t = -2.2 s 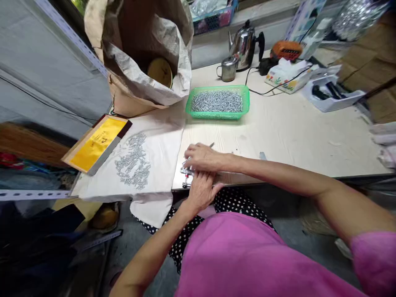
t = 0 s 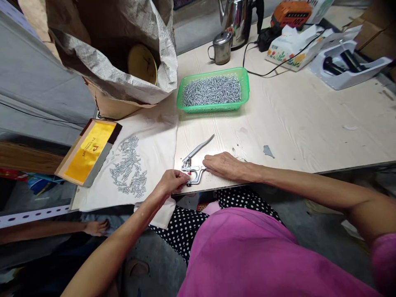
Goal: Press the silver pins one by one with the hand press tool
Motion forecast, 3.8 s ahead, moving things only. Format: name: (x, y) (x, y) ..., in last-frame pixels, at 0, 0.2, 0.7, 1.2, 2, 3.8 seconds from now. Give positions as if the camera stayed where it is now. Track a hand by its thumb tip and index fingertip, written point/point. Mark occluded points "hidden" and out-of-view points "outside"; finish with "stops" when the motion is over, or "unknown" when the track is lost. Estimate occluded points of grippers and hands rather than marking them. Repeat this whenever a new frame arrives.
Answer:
silver hand press pliers: (196, 167) (196, 167) (196, 168) (197, 166) (200, 160) (191, 175)
left hand: (195, 178)/(185, 185) (195, 179)/(185, 184) (196, 179)/(187, 185) (196, 172)/(193, 166) (203, 162)/(201, 152) (144, 181)/(148, 182)
right hand: (207, 167)/(209, 170) (207, 168)/(208, 169) (211, 170)/(202, 150) (210, 168)/(201, 153) (208, 162)/(209, 151) (208, 140)/(205, 141)

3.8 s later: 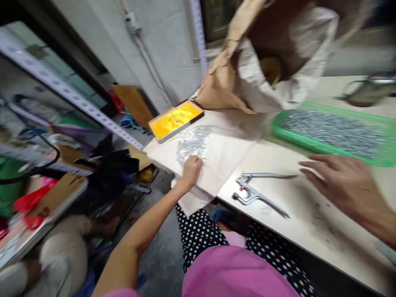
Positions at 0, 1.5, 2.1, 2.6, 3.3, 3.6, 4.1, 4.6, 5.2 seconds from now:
silver hand press pliers: (254, 191) (258, 187) (259, 190) (254, 189) (267, 190) (272, 189) (264, 182) (253, 184) (254, 181)
small silver pin: (203, 159) (246, 189) (244, 194) (242, 195) hidden hidden hidden hidden hidden
left hand: (201, 164)/(202, 166) (252, 191)/(243, 191) (251, 200)/(238, 196) (252, 201)/(237, 197) (264, 193)/(274, 181) (269, 190)/(269, 188) (274, 201)/(283, 188) (290, 225)/(291, 204) (260, 204)/(267, 200)
right hand: (307, 174)/(296, 171) (272, 199)/(271, 202) (269, 198)/(276, 175) (271, 205)/(271, 177) (275, 199)/(278, 181) (280, 189)/(277, 192) (284, 182)/(282, 175) (260, 176)/(255, 173) (266, 144)/(260, 144)

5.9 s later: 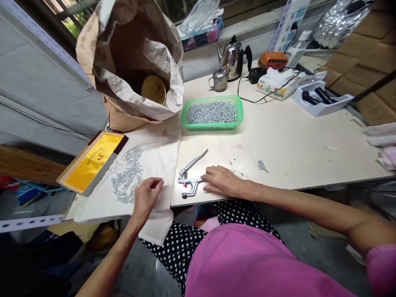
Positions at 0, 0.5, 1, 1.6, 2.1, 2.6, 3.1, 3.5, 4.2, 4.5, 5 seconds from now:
silver hand press pliers: (192, 179) (194, 178) (193, 178) (193, 179) (192, 179) (200, 177) (203, 169) (199, 170) (191, 179) (187, 179) (187, 176)
small silver pin: (163, 180) (185, 187) (186, 187) (185, 189) (185, 190) hidden hidden hidden hidden hidden hidden
left hand: (162, 181)/(162, 182) (188, 185)/(182, 193) (190, 186)/(182, 193) (190, 189)/(182, 194) (191, 189)/(181, 195) (208, 182)/(206, 165) (205, 171)/(205, 169) (205, 178)/(205, 167) (220, 196)/(213, 180) (221, 199)/(216, 179) (138, 170)/(142, 173)
right hand: (205, 188)/(205, 183) (205, 180)/(206, 179) (206, 179)/(207, 179) (203, 185)/(199, 162) (205, 182)/(195, 163) (207, 183)/(197, 161) (205, 168)/(208, 171) (208, 163)/(207, 160) (183, 184)/(186, 184) (167, 180)/(168, 181) (204, 136)/(199, 128)

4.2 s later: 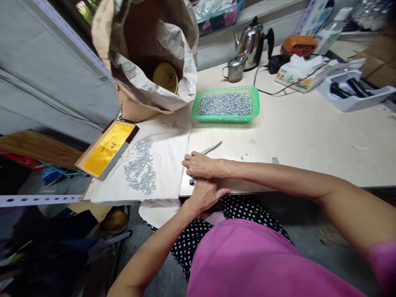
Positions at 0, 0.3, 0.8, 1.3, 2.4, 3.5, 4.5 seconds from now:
small silver pin: hidden hidden hidden (165, 159) (166, 172) (164, 173) (191, 174)
left hand: (228, 190)/(222, 174) (229, 193)/(225, 173) (148, 160)/(152, 163) (166, 154)/(164, 158) (169, 172)/(167, 174) (164, 171)/(165, 175) (194, 171)/(188, 177)
right hand: (191, 176)/(194, 176) (177, 171)/(177, 172) (215, 129)/(210, 120) (181, 149)/(178, 151) (165, 171)/(166, 173) (164, 158)/(159, 160) (213, 173)/(211, 167)

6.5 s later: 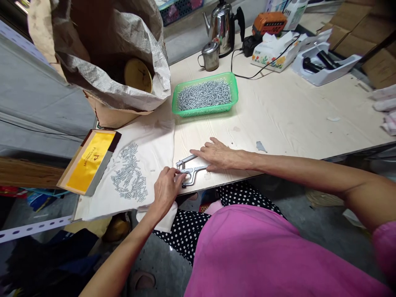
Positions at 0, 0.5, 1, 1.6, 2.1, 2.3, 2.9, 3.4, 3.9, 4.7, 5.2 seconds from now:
silver hand press pliers: (191, 168) (199, 163) (200, 155) (189, 163) (186, 162) (187, 166) (189, 163) (188, 163) (187, 163) (189, 163) (189, 165)
small silver pin: hidden hidden hidden hidden hidden hidden (171, 169) (182, 172) (182, 173) (181, 173) (183, 177)
left hand: (185, 173)/(182, 174) (206, 169)/(204, 153) (204, 154)/(201, 156) (155, 167)/(158, 166) (152, 172)/(156, 171) (148, 173)/(153, 172) (170, 168)/(170, 170) (182, 172)/(182, 174) (201, 173)/(205, 173) (181, 171)/(180, 176) (185, 176)/(181, 182)
right hand: (206, 168)/(191, 153) (209, 168)/(206, 157) (203, 152)/(204, 155) (183, 172)/(186, 174) (179, 175)/(180, 178) (175, 157)/(176, 159) (204, 164)/(204, 166) (202, 160)/(203, 163) (197, 140)/(197, 146) (198, 140)/(197, 146) (201, 163)/(194, 145)

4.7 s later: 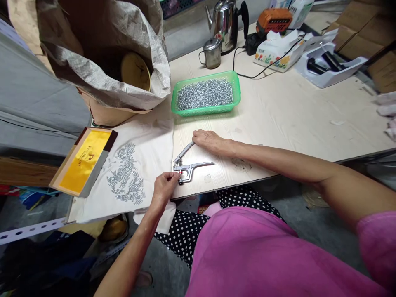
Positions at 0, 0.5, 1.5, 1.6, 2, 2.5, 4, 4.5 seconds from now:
silver hand press pliers: (188, 165) (189, 167) (195, 163) (196, 163) (197, 162) (187, 167) stops
small silver pin: hidden hidden hidden hidden hidden hidden (169, 170) (181, 176)
left hand: (181, 174)/(179, 178) (184, 179)/(180, 185) (199, 170)/(197, 152) (199, 168)/(198, 155) (199, 166)/(198, 158) (222, 181)/(221, 169) (167, 172)/(168, 170) (184, 174)/(178, 181)
right hand: (198, 141)/(197, 147) (201, 165)/(194, 146) (205, 170)/(203, 155) (205, 168)/(204, 156) (203, 165)/(203, 157) (200, 143)/(201, 144) (200, 170)/(201, 174) (202, 168)/(199, 172)

